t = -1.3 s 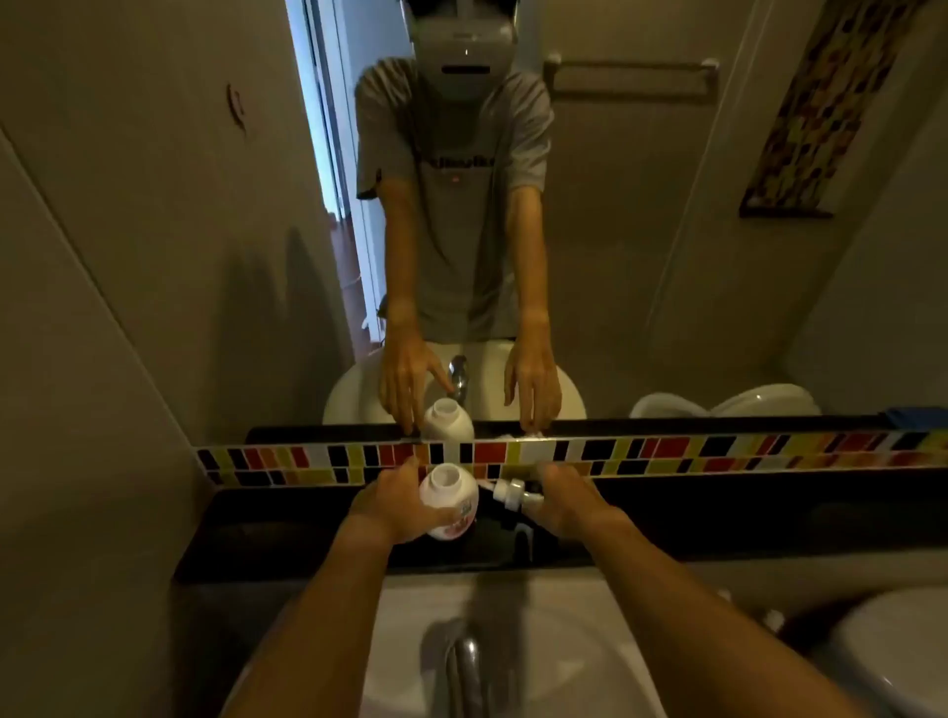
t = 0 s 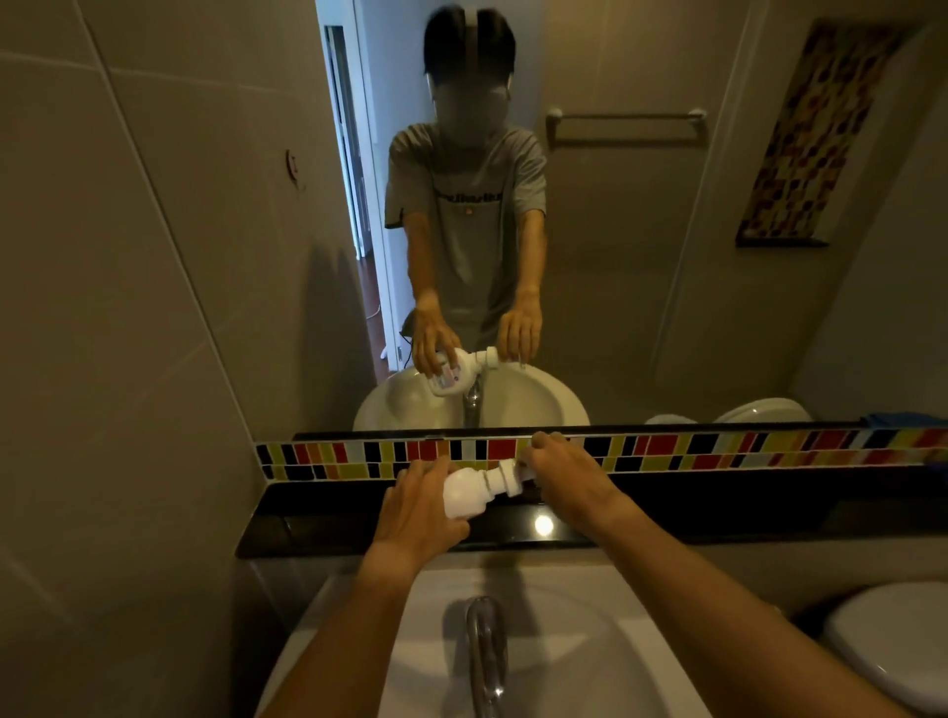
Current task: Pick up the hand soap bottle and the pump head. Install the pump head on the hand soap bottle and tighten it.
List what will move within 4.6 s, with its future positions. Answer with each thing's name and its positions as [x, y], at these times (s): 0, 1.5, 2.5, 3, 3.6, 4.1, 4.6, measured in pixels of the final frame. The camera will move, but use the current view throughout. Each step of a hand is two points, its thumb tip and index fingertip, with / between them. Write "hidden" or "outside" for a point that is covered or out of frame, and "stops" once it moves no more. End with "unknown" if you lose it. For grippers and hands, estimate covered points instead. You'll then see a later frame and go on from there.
white hand soap bottle with pink label: [461, 494] [515, 470] [516, 453] stops
white pump head: [512, 475] [526, 381] [524, 369] [531, 366] [519, 372] [532, 378] [523, 369]
left hand: [471, 525]/[458, 469] [526, 460]/[510, 430] [529, 437]/[501, 420] [535, 438]/[500, 414] [516, 441]/[511, 425] [524, 444]/[524, 432] [519, 435]/[519, 426]
right hand: [536, 480]/[518, 453] [519, 409]/[511, 405] [529, 367]/[516, 384] [493, 379]/[512, 380] [514, 388]/[498, 388] [525, 396]/[503, 387] [517, 397]/[497, 386]

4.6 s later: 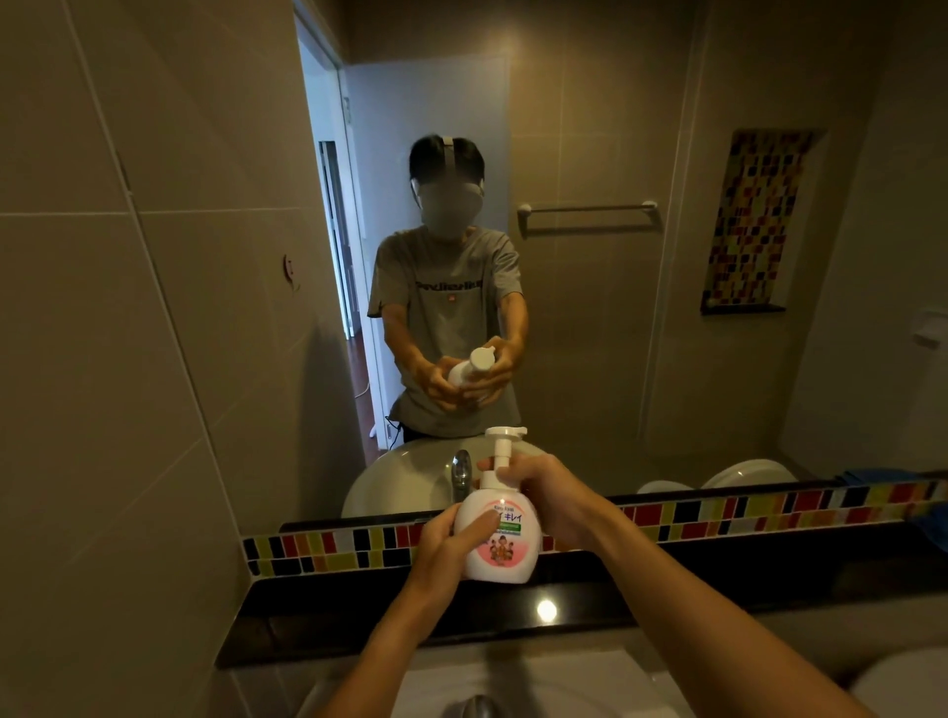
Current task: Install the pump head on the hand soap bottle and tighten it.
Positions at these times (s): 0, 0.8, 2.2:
white hand soap bottle with pink label: [498, 537] [495, 538] [511, 577]
white pump head: [502, 452] [494, 451] [506, 491]
left hand: [501, 517]/[502, 507] [492, 520]/[495, 506] [507, 565]/[502, 538]
right hand: [498, 478]/[480, 469] [515, 443]/[489, 446] [523, 438]/[497, 459]

